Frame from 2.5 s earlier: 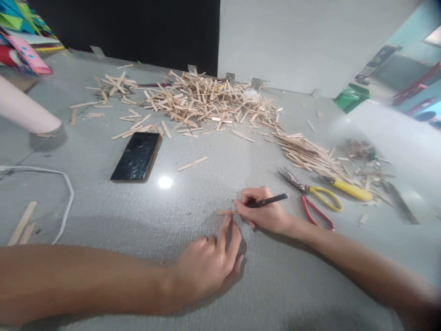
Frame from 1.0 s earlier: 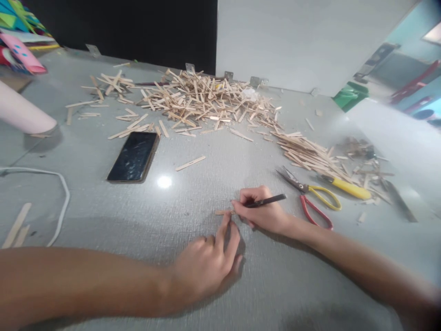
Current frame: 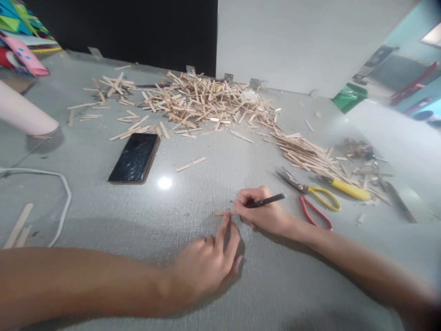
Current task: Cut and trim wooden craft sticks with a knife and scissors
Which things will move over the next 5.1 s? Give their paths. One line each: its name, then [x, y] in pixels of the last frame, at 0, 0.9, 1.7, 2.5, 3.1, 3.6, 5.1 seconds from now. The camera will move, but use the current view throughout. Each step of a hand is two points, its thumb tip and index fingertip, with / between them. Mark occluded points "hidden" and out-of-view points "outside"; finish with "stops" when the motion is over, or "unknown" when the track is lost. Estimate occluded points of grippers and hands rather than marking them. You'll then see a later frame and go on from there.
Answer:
black pen: [262, 201] [264, 201] [265, 199] [264, 199] [245, 179] stops
wooden craft stick: [233, 212] [233, 212] [233, 212] [233, 212] [238, 214] [236, 215] [245, 216]
yellow utility knife: [345, 188] [345, 188] [345, 188] [345, 188] [345, 188] [353, 178] [312, 206]
left hand: [235, 254]/[233, 227] [234, 253]/[233, 227] [234, 253]/[233, 227] [234, 253]/[233, 227] [238, 251]/[244, 220] [239, 249]/[238, 220] [236, 257]/[248, 233]
right hand: [235, 204]/[250, 213] [237, 205]/[252, 214] [238, 205]/[253, 213] [236, 205]/[253, 212] [296, 165]/[287, 160] [343, 177]/[338, 183] [264, 202]/[265, 209]

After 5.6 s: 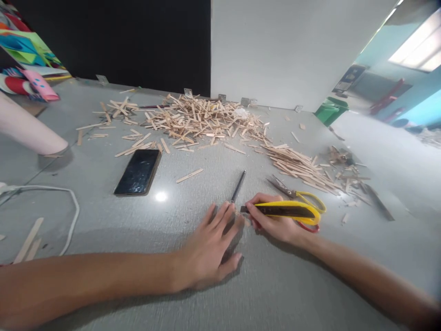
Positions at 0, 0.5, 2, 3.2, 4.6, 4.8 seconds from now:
wooden craft stick: [234, 217] [235, 216] [235, 218] [238, 216] [241, 221] [242, 233]
yellow utility knife: [283, 211] [273, 212] [273, 221] [281, 216] [280, 228] [280, 233]
left hand: [238, 255]/[245, 219] [240, 260]/[248, 221] [246, 271]/[252, 231] [245, 277]/[253, 229] [239, 218]/[236, 232] [248, 227]/[243, 246]
right hand: [245, 204]/[249, 216] [241, 210]/[244, 217] [242, 212]/[251, 223] [242, 212]/[243, 213] [248, 206]/[246, 210] [252, 208]/[248, 212]

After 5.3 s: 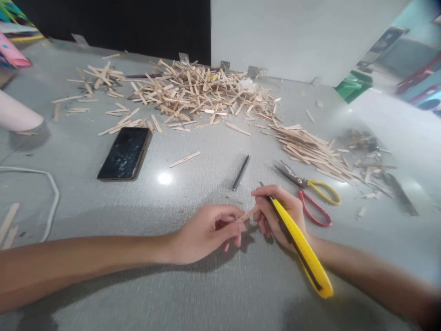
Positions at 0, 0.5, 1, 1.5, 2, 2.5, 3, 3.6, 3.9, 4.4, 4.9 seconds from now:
wooden craft stick: [247, 216] [236, 204] [243, 207] [242, 208] [243, 208] [242, 209] [242, 208] [242, 208] [242, 209] [235, 202] [235, 197]
yellow utility knife: [298, 242] [306, 212] [298, 214] [294, 224] [293, 223] [292, 229] [291, 236] [294, 226] [293, 224] [289, 224] [276, 195]
left hand: [249, 223]/[246, 233] [230, 207]/[230, 201] [238, 237]/[250, 215] [237, 238]/[251, 217] [235, 239]/[251, 219] [241, 251]/[256, 224] [240, 248]/[252, 228] [238, 249]/[255, 223] [238, 250]/[254, 224] [228, 221]/[242, 211] [217, 197]/[226, 200]
right hand: [256, 196]/[252, 198] [265, 186]/[251, 185] [249, 200]/[255, 208] [249, 206]/[249, 212] [248, 206]/[248, 211] [247, 209]/[250, 217] [248, 210]/[253, 221] [248, 205]/[253, 216] [246, 204]/[253, 215] [254, 194]/[251, 193] [289, 173]/[273, 165]

